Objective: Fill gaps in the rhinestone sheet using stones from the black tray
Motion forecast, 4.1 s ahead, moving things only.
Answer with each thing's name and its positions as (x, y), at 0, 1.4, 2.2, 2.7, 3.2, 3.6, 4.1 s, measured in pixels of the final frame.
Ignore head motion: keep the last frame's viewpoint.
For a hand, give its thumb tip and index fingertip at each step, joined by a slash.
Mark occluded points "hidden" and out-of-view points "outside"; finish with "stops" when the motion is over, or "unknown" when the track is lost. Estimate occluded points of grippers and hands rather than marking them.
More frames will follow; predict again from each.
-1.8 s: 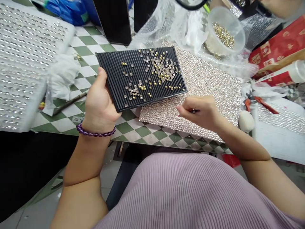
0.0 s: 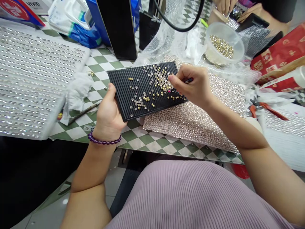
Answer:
dark picker pen with pink tip: (181, 85) (193, 124) (185, 84) (193, 89) (189, 88) (183, 90) (194, 86)
right hand: (168, 76)/(181, 86) (186, 119)/(194, 127) (174, 76)/(188, 85) (182, 79)/(194, 90) (179, 80)/(190, 90) (175, 83)/(185, 92) (183, 79)/(194, 90)

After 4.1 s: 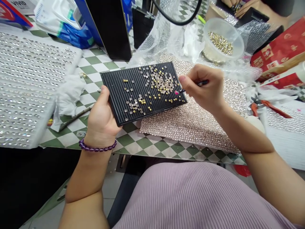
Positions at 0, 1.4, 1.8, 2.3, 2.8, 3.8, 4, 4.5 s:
black grooved rhinestone tray: (144, 92) (137, 92) (134, 96) (135, 96) (136, 96) (137, 98) (136, 99) (134, 98)
dark picker pen with pink tip: (192, 87) (191, 121) (196, 120) (181, 84) (178, 83) (197, 129) stops
left hand: (105, 85)/(126, 80) (97, 91)/(117, 81) (95, 97)/(114, 87) (94, 97)/(113, 87) (94, 98)/(112, 89) (96, 100)/(115, 89) (95, 103)/(113, 91) (91, 103)/(110, 92)
right hand: (180, 79)/(193, 91) (182, 120)/(191, 125) (184, 117)/(194, 123) (168, 75)/(182, 85) (165, 75)/(179, 85) (189, 125)/(195, 131) stops

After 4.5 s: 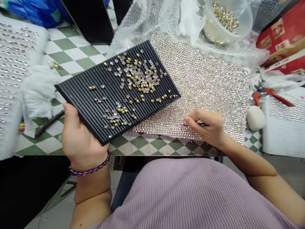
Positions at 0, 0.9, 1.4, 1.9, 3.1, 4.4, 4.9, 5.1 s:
black grooved rhinestone tray: (122, 92) (123, 92) (124, 95) (128, 96) (129, 98) (129, 100) stops
dark picker pen with pink tip: (195, 125) (191, 91) (170, 82) (171, 85) (200, 122) (209, 98) (199, 87) (208, 108)
left hand: (65, 102)/(89, 86) (65, 101)/(89, 85) (67, 100)/(90, 86) (70, 100)/(92, 88) (71, 99)/(94, 91) (68, 101)/(93, 87) (67, 101)/(93, 88) (67, 102)/(90, 89)
right hand: (187, 120)/(193, 127) (176, 80)/(189, 93) (158, 72)/(173, 82) (160, 75)/(174, 87) (190, 117)/(196, 123) (195, 85)/(205, 99) (186, 74)/(200, 91) (193, 102)/(208, 112)

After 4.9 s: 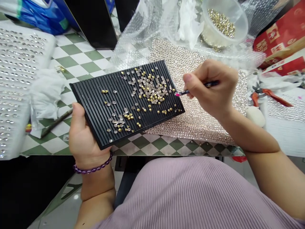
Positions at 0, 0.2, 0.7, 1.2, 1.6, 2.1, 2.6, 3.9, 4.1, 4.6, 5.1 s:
dark picker pen with pink tip: (198, 88) (207, 107) (197, 119) (199, 120) (181, 94) (181, 91) (175, 94) (175, 97) (168, 98) (209, 117) (203, 123)
right hand: (185, 76)/(199, 91) (192, 102)/(207, 112) (186, 116)/(198, 122) (188, 116)/(198, 122) (169, 84)/(185, 96) (168, 80)/(184, 93) (159, 83)/(178, 94) (159, 86)/(178, 98) (151, 90)/(171, 98) (193, 112)/(209, 122) (193, 117)/(205, 126)

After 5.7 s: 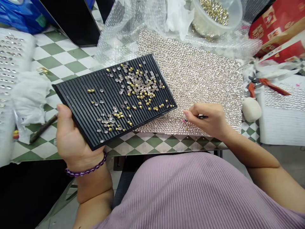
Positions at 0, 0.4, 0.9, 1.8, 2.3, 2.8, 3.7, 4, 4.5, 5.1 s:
dark picker pen with pink tip: (196, 118) (197, 118) (165, 91) (200, 113) (199, 116) (183, 74) (166, 79) (169, 80) (213, 100) (204, 117)
left hand: (59, 104)/(79, 90) (59, 105)/(81, 91) (56, 103)/(83, 92) (58, 105)/(80, 89) (59, 104)/(79, 88) (58, 102)/(85, 90) (59, 104)/(86, 92) (59, 103)/(85, 92) (61, 103)/(84, 88) (63, 104)/(81, 90)
right hand: (186, 113)/(197, 121) (187, 113)/(198, 121) (149, 79)/(170, 89) (190, 107)/(204, 117) (188, 112)/(200, 120) (168, 63)/(188, 77) (148, 70)/(171, 79) (154, 68)/(176, 79) (201, 92)/(216, 103) (195, 110)/(206, 121)

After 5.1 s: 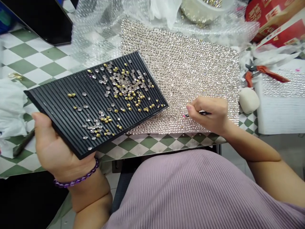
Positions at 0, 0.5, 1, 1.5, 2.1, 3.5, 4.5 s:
dark picker pen with pink tip: (198, 114) (194, 117) (193, 119) (202, 126) (171, 141) (207, 107) (208, 95)
right hand: (188, 107)/(200, 118) (186, 112)/(197, 121) (185, 114)/(196, 122) (190, 121)/(201, 130) (170, 143)/(180, 147) (201, 82)/(218, 103) (190, 87)/(213, 99)

